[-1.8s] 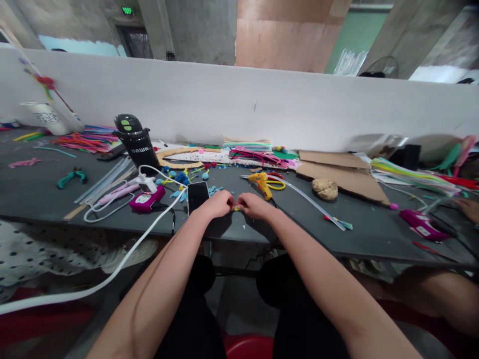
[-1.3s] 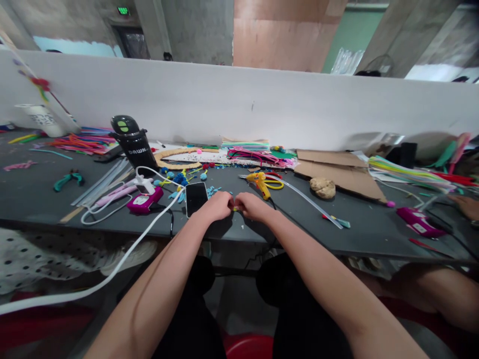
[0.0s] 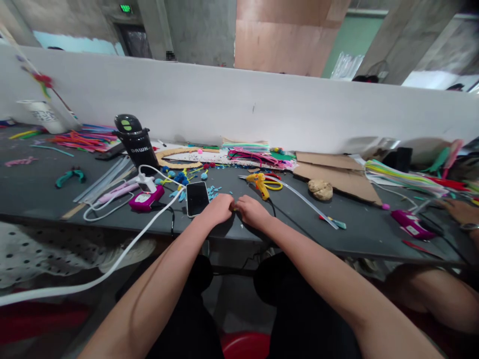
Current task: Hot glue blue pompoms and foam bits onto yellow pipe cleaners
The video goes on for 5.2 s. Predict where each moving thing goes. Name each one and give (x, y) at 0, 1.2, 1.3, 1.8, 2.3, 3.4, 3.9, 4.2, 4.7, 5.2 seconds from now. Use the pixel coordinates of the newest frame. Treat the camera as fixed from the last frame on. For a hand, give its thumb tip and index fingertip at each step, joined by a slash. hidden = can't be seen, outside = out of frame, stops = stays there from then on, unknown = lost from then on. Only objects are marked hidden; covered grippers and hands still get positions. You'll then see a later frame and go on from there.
left hand: (227, 210)/(232, 211) (235, 193)/(234, 195) (234, 192)/(234, 193) (233, 192)/(234, 187) (235, 195)/(238, 190) (237, 198)/(237, 198) (239, 199)/(237, 199) (238, 200)/(236, 199) (239, 200)/(236, 198) (237, 196)/(235, 195)
right hand: (240, 208)/(235, 212) (236, 198)/(232, 193) (237, 197)/(235, 191) (240, 194)/(236, 198) (243, 198)/(239, 202) (239, 203)/(238, 206) (239, 203)/(240, 207) (239, 202)/(240, 207) (238, 202)/(240, 206) (238, 198)/(239, 204)

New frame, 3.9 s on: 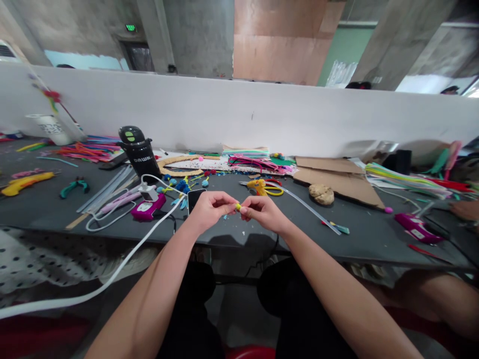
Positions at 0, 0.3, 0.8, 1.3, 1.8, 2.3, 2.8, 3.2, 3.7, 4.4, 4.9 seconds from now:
yellow pipe cleaner with coiled tip: (238, 206) (238, 206) (238, 206) (237, 203) (241, 202) (240, 202) (238, 201) (240, 193) (236, 187) (210, 184) (216, 191)
left hand: (240, 206)/(238, 206) (240, 208)/(238, 206) (240, 207)/(237, 205) (239, 204)/(237, 202) (239, 199)/(239, 195) (240, 198)/(239, 200) (238, 193)/(238, 198) (242, 193)/(241, 190) (244, 192)/(239, 185) (217, 181)/(215, 178) (215, 193)/(218, 193)
right hand: (240, 211)/(241, 214) (241, 210)/(242, 214) (240, 210)/(241, 214) (239, 206)/(241, 211) (243, 199)/(243, 209) (240, 201)/(240, 207) (238, 203)/(238, 209) (238, 200)/(238, 206) (238, 200)/(238, 205) (230, 214)/(239, 226) (255, 202)/(261, 205)

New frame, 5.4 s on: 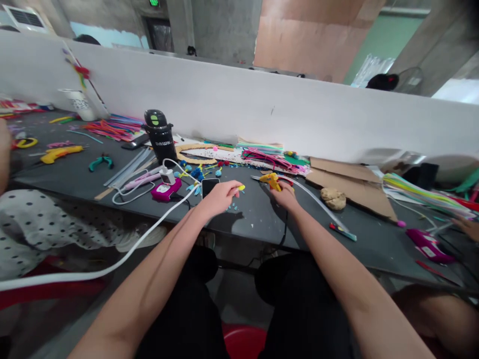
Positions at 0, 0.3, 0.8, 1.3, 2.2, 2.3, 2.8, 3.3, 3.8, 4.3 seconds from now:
yellow pipe cleaner with coiled tip: (241, 187) (234, 181) (239, 180) (240, 181) (241, 182) (241, 182) (241, 181) (241, 181) (241, 181) (239, 177)
yellow hot glue gun: (271, 181) (270, 180) (259, 177) (259, 181) (260, 182) (260, 182) (260, 183) (260, 182) (260, 182) hidden
left hand: (237, 190)/(243, 189) (235, 184)/(237, 183) (237, 180)/(238, 182) (236, 182)/(236, 185) (237, 183)/(236, 187) (237, 183)/(237, 187) (238, 183)/(236, 187) (238, 183)/(237, 186) (238, 182)/(237, 186) (236, 177)/(234, 182)
right hand: (271, 191)/(271, 187) (262, 187)/(262, 190) (258, 189)/(258, 191) (258, 193)/(257, 194) stops

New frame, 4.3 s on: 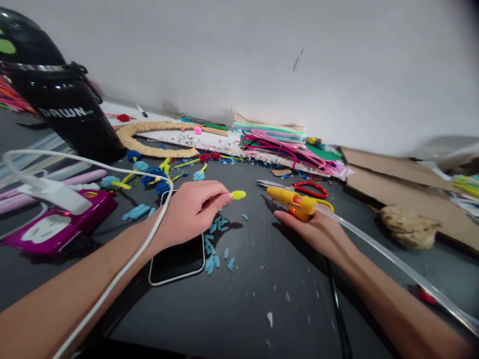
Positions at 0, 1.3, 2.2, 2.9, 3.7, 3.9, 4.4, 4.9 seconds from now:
yellow pipe cleaner with coiled tip: (237, 194) (234, 189) (252, 208) (250, 204) (246, 203) (245, 204) (247, 211) (246, 214)
small light blue foam bit: (245, 217) (245, 220) hidden hidden (259, 215) (259, 213) (255, 215) (253, 217)
left hand: (231, 198)/(227, 206) (235, 202)/(230, 203) (252, 219)/(243, 229) (252, 217)/(243, 224) (245, 207)/(242, 216) (244, 209)/(239, 217) (246, 216)/(240, 223) (245, 220)/(239, 226)

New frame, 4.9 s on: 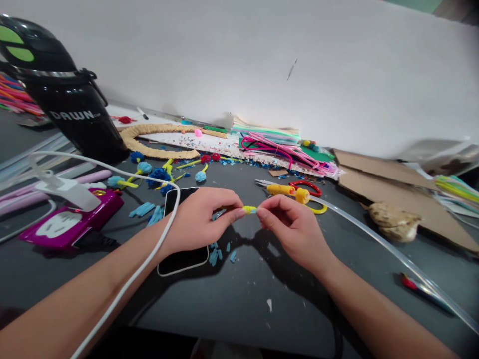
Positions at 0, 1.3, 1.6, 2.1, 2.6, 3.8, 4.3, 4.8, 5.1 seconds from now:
yellow pipe cleaner with coiled tip: (248, 209) (231, 177) (234, 179) (241, 188) (244, 193) (244, 192) (243, 191) (234, 182) (233, 181)
yellow hot glue gun: (290, 192) (290, 192) (291, 197) (303, 210) (301, 211) (300, 213) (302, 206) (294, 200) (295, 201)
small light blue foam bit: (254, 211) (233, 171) (237, 175) (245, 185) (247, 189) (248, 189) (247, 186) (237, 178) (236, 177)
left hand: (247, 214)/(241, 220) (231, 178)/(220, 196) (234, 181)/(223, 198) (241, 187)/(231, 208) (244, 191)/(230, 212) (245, 191)/(231, 213) (242, 189)/(231, 210) (235, 183)/(223, 200) (235, 181)/(222, 199)
right hand: (258, 212)/(259, 214) (291, 241)/(321, 250) (280, 207)/(289, 213) (280, 219)/(280, 228) (278, 223)/(280, 233) (278, 224)/(280, 233) (282, 214)/(280, 220) (281, 214)/(292, 217) (290, 225)/(314, 232)

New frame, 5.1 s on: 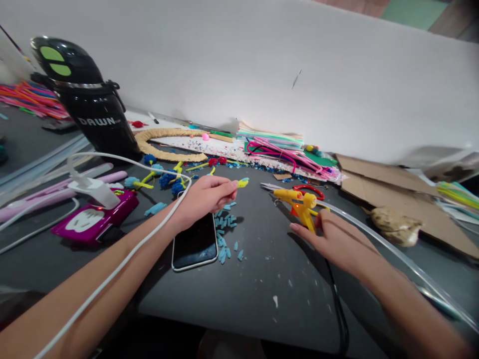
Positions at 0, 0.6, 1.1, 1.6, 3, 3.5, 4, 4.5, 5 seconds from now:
yellow pipe cleaner with coiled tip: (242, 183) (243, 184) (246, 186) (252, 198) (254, 200) (255, 198) (257, 203) stops
small light blue foam bit: (245, 179) (246, 180) (249, 182) (258, 192) (260, 194) (260, 194) (263, 201) stops
left hand: (245, 183)/(232, 200) (245, 185)/(236, 201) (248, 188)/(245, 203) (259, 209)/(242, 216) (261, 210)/(248, 219) (256, 198)/(250, 213) (259, 204)/(251, 217) stops
right hand: (294, 226)/(317, 234) (247, 231)/(242, 231) (252, 217)/(251, 221) (258, 215)/(271, 209) (261, 214)/(262, 217) (269, 206)/(268, 208) stops

